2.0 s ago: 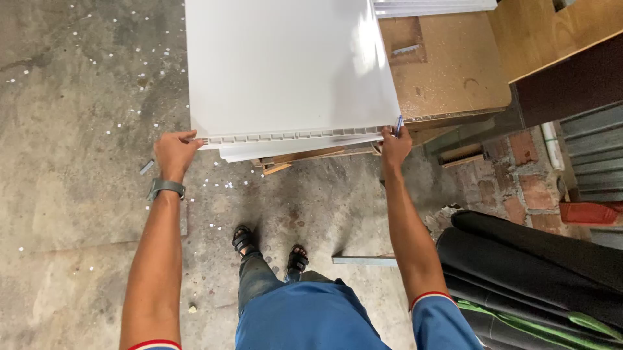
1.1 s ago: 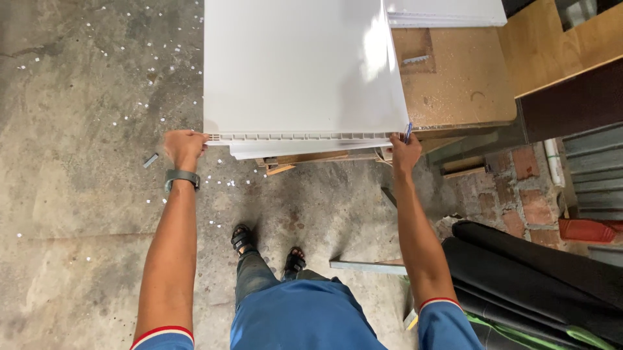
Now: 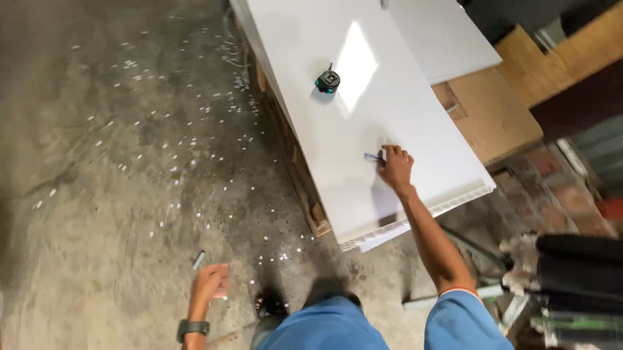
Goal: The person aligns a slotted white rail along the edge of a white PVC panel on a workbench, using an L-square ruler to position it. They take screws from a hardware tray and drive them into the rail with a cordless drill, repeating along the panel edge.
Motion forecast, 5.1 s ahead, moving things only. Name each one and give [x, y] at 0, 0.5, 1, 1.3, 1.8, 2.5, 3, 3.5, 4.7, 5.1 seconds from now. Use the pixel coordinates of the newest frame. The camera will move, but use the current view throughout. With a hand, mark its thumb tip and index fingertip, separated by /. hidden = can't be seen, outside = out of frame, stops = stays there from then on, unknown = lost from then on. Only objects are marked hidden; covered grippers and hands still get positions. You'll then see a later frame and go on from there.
long white PVC panel: [365, 107] [365, 107] [365, 107] [365, 107] [365, 107] [365, 107] outside outside outside outside
blue and white pen: [375, 158] outside stops
left hand: [227, 265]/[230, 266] [162, 190]/[163, 194] [49, 88]/[54, 96] outside outside outside outside outside outside outside
right hand: [383, 159]/[384, 146] [364, 70]/[385, 34] outside outside outside outside outside outside outside outside

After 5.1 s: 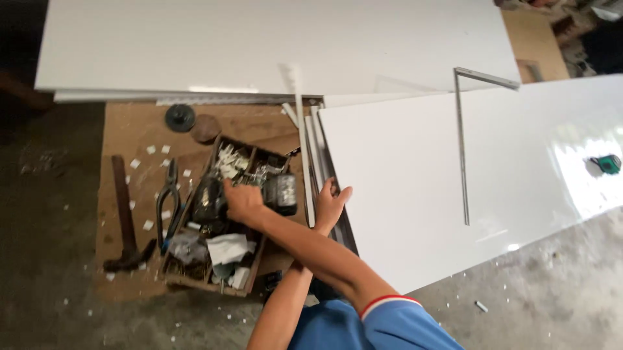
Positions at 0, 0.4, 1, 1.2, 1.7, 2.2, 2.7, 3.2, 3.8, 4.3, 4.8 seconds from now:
long white PVC panel: [477, 170] [474, 157] [472, 168] [491, 176] [503, 196] [491, 180] [465, 152] [522, 140] [518, 121] [531, 139] [560, 130]
black cordless drill: [243, 197] [231, 202] [220, 160] stops
left hand: [352, 188]/[344, 180] [347, 191]/[339, 183] [348, 208]/[337, 201] [363, 227]/[351, 221] [415, 313]/[405, 298] [418, 257]/[415, 254] [460, 171]/[463, 173] [472, 114]/[462, 115] [460, 134]/[454, 136] [479, 181]/[472, 183] [500, 184]/[491, 186]
right hand: [232, 210]/[231, 182] [220, 215]/[219, 181] [332, 281]/[329, 274] [385, 294]/[366, 279] [469, 318]/[455, 305] [546, 318]/[528, 314] [574, 323]/[565, 347] outside/[616, 281] [622, 206]/[621, 212] outside [592, 174]/[608, 161]

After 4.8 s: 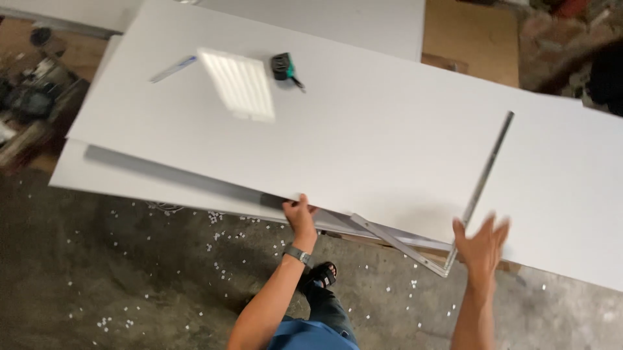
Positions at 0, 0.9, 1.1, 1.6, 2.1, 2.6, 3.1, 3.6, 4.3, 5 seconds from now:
long white PVC panel: [360, 136] [315, 122] [297, 124] [253, 108] [221, 93] [226, 104] stops
slotted white rail: [171, 24] [171, 24] [171, 24] [171, 24] [171, 24] [171, 24] [180, 26] [39, 34] [110, 124] [129, 109]
metal L-square ruler: [460, 235] [295, 311] [241, 292] [201, 223] [211, 145] [223, 150] stops
claw hammer with brown handle: hidden hidden hidden outside outside outside outside outside outside [4, 118]
left hand: [303, 195]/[300, 197] [137, 138]/[156, 140] [95, 138]/[110, 139] [123, 155]/[125, 153] [102, 159]/[110, 161] [124, 175]/[124, 172] [122, 194]/[143, 190] [128, 166]/[146, 170] [97, 183]/[116, 173] [16, 141]/[4, 137]
right hand: [453, 221]/[496, 213] [297, 314]/[300, 309] [249, 292]/[252, 288] [211, 221]/[213, 217] [215, 140]/[211, 154] [92, 84]/[113, 67] [148, 58]/[155, 58] outside/[25, 84] [84, 220]/[92, 216] [106, 172]/[120, 155]

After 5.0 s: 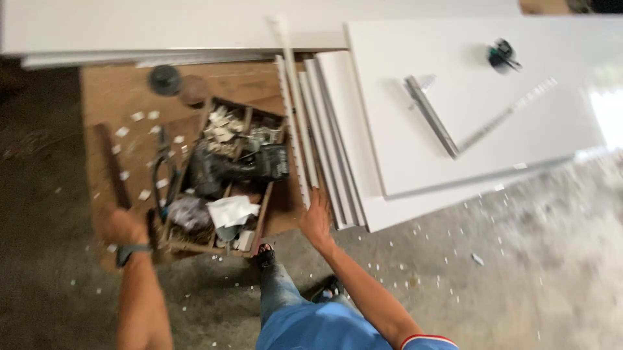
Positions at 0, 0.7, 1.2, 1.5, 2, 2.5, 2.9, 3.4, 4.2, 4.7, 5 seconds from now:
long white PVC panel: [492, 97] [492, 97] [523, 130] [532, 126] [545, 118] [535, 113] [477, 123] [470, 121] [541, 125] [521, 115] [518, 110]
metal L-square ruler: [472, 141] [472, 141] [472, 141] [472, 141] [472, 141] [472, 141] [472, 141] [472, 141] [472, 141] [512, 153] [517, 156]
claw hammer with brown handle: [115, 185] [413, 284] [471, 272] [444, 247] [441, 217] [444, 204] [442, 213] stops
left hand: [135, 209]/[114, 210] [388, 269]/[394, 251] [379, 176]/[374, 180] [377, 173]/[372, 171] [383, 173]/[378, 173] [371, 174]/[368, 185] [382, 191]/[377, 204] [381, 196]/[367, 194] [398, 201]/[366, 180] [397, 199]/[368, 179] [391, 202]/[363, 181]
right hand: [305, 209]/[317, 187] [412, 299]/[418, 289] [470, 303]/[474, 288] [447, 276]/[452, 259] [437, 240]/[455, 216] [450, 214]/[465, 204] [476, 173]/[466, 172] [475, 180]/[468, 180] [455, 171]/[476, 147] [492, 160]/[493, 158] [497, 171]/[502, 164]

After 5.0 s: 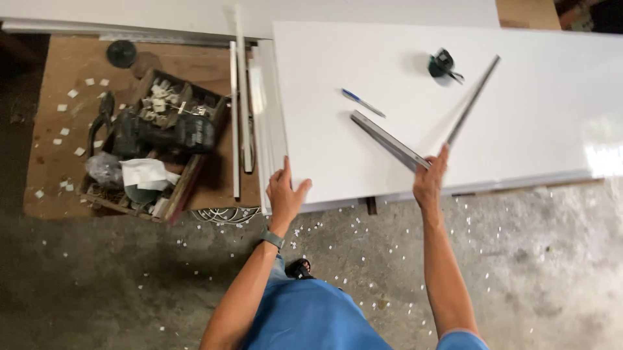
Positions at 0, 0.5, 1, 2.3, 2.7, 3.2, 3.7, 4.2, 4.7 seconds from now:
slotted white rail: [235, 120] [235, 118] [274, 104] [282, 106] [275, 115] [279, 115] [278, 114] [279, 117] [275, 107]
metal L-square ruler: [445, 151] [438, 149] [441, 148] [434, 144] stops
left hand: [309, 182]/[284, 158] [230, 182]/[226, 173] [270, 177]/[269, 160] [299, 181]/[279, 163] [297, 209]/[270, 183] [287, 202]/[270, 179] [286, 201]/[269, 180] [288, 202]/[274, 181] [285, 192]/[273, 175]
right hand: [420, 162]/[426, 155] [411, 168]/[422, 157] [405, 167]/[420, 152] [321, 186]/[323, 164] [264, 139]/[287, 114] [269, 130]/[287, 109] [270, 132]/[286, 111] [270, 129]/[285, 109] [270, 132]/[282, 114]

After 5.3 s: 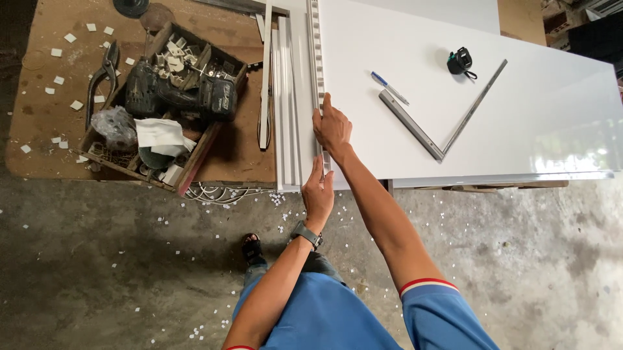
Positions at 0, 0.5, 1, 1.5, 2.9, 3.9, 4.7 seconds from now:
left hand: [331, 172]/[320, 155] [331, 172]/[319, 156] [331, 173]/[319, 158] [331, 170]/[319, 156] [331, 172]/[319, 157] [328, 172]/[320, 159] [324, 184]/[314, 162]
right hand: [317, 110]/[329, 94] [316, 111]/[331, 94] [311, 106]/[334, 82] [318, 88]/[330, 69] [317, 88]/[331, 68] [316, 81]/[330, 63] [322, 102]/[334, 68]

